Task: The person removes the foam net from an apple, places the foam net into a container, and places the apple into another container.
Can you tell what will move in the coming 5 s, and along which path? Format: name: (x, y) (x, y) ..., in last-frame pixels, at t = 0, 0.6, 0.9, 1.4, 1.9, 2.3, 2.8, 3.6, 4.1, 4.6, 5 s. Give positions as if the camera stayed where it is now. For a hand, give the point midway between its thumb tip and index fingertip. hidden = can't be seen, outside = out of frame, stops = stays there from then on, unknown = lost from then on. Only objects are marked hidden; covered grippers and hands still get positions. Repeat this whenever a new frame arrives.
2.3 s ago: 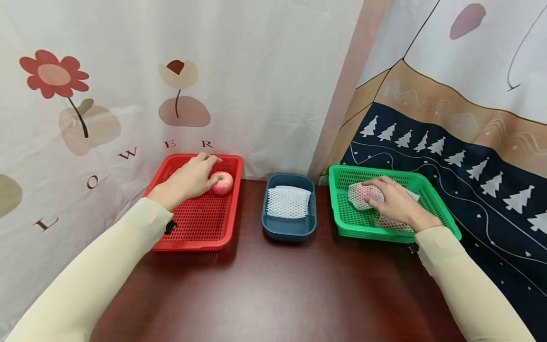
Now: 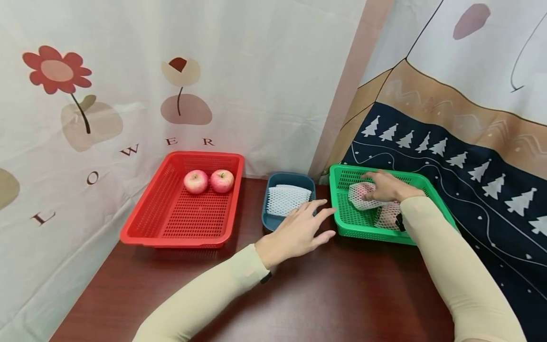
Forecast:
left hand: (328, 222) (337, 218) (337, 212) (340, 207) stops

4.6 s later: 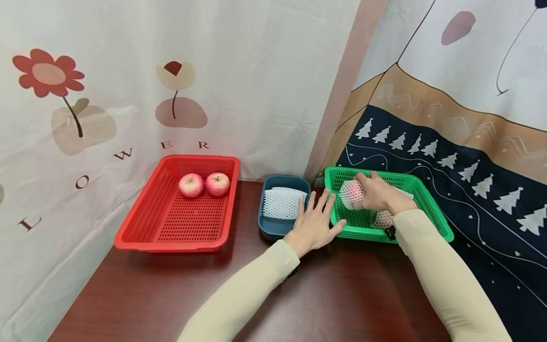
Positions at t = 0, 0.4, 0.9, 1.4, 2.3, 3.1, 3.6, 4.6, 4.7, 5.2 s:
pink-red apple: (355, 193) (353, 190) (348, 190) (342, 195) (327, 207) (312, 228) (300, 244) (290, 262) stops
white foam net: (351, 194) (350, 191) (345, 190) (339, 195) (323, 207) (308, 229) (297, 245) (287, 264) stops
left hand: (333, 207) (331, 208) (319, 205) (311, 206) (294, 217) (280, 226) (272, 232) (263, 243) (263, 245) (260, 251)
right hand: (345, 192) (344, 190) (339, 188) (334, 194) (317, 207) (301, 229) (290, 244) (278, 263) stops

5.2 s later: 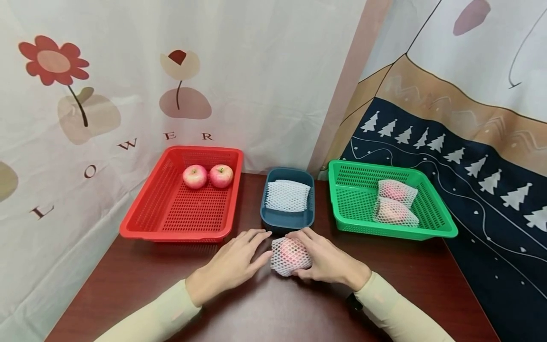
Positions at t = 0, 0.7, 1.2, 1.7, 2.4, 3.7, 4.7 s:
pink-red apple: (293, 255) (296, 241) (294, 238) (284, 240) (277, 237) (265, 225) (258, 212)
white foam net: (290, 256) (292, 242) (292, 239) (295, 239) (290, 238) (284, 229) (290, 220)
left hand: (263, 244) (265, 242) (274, 237) (282, 241) (281, 243) (267, 228) (260, 214)
right hand: (282, 256) (284, 242) (281, 239) (279, 234) (276, 234) (275, 225) (289, 212)

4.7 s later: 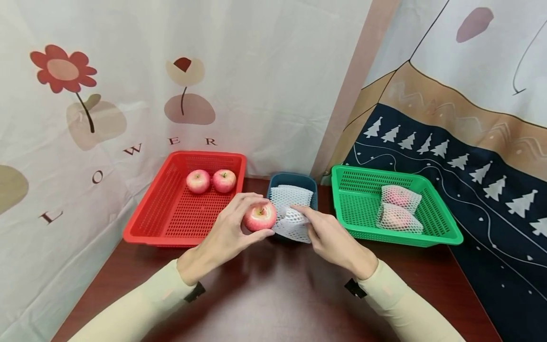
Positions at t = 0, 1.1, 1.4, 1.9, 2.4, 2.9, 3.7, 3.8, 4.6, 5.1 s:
pink-red apple: (261, 218) (248, 206) (246, 202) (243, 199) (239, 195) (231, 192) (224, 187) (223, 187) (216, 186) (211, 185)
white foam net: (292, 225) (289, 189) (286, 197) (285, 204) (286, 210) (286, 212) (291, 215) stops
left hand: (263, 219) (249, 206) (247, 203) (245, 200) (240, 194) (232, 192) (223, 187) (222, 187) (214, 185) (209, 185)
right hand: (291, 217) (289, 189) (284, 196) (281, 217) (283, 218) (282, 215) (292, 205) (295, 203) (318, 196) (331, 191)

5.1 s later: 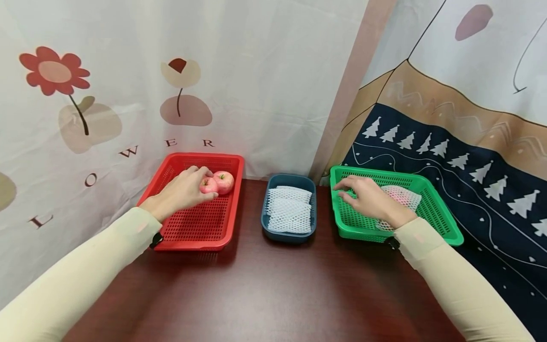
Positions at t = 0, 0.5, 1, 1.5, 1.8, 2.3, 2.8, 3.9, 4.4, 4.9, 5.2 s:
pink-red apple: (208, 187) (206, 190) (204, 194) stops
left hand: (206, 187) (204, 189) (201, 192) (202, 195) (202, 190) (210, 186) (227, 189) (269, 203) (293, 212) (313, 214) (324, 214)
right hand: (330, 192) (342, 189) (349, 187) (352, 187) (355, 186) (359, 186) (365, 186) (372, 200) (376, 209) (379, 216) (379, 217)

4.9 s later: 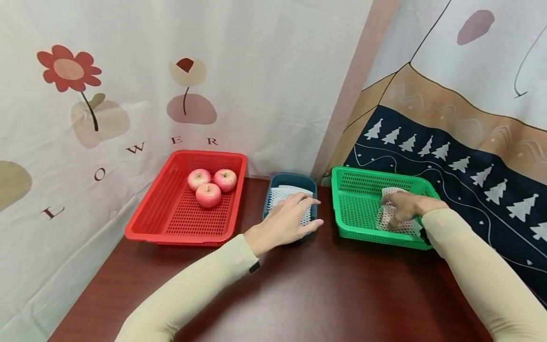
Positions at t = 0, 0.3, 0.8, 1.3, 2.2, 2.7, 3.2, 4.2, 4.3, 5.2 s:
apple wrapped in white foam net: (397, 221) (397, 221) (397, 221) (397, 221) (392, 221) (392, 220) (389, 219) (373, 205) (372, 204) (362, 199)
left hand: (314, 213) (324, 213) (335, 209) (344, 207) (342, 207) unknown
right hand: (379, 216) (379, 218) (381, 220) (382, 221) (383, 221) (384, 220) (380, 218) (364, 206) (363, 205) (351, 201)

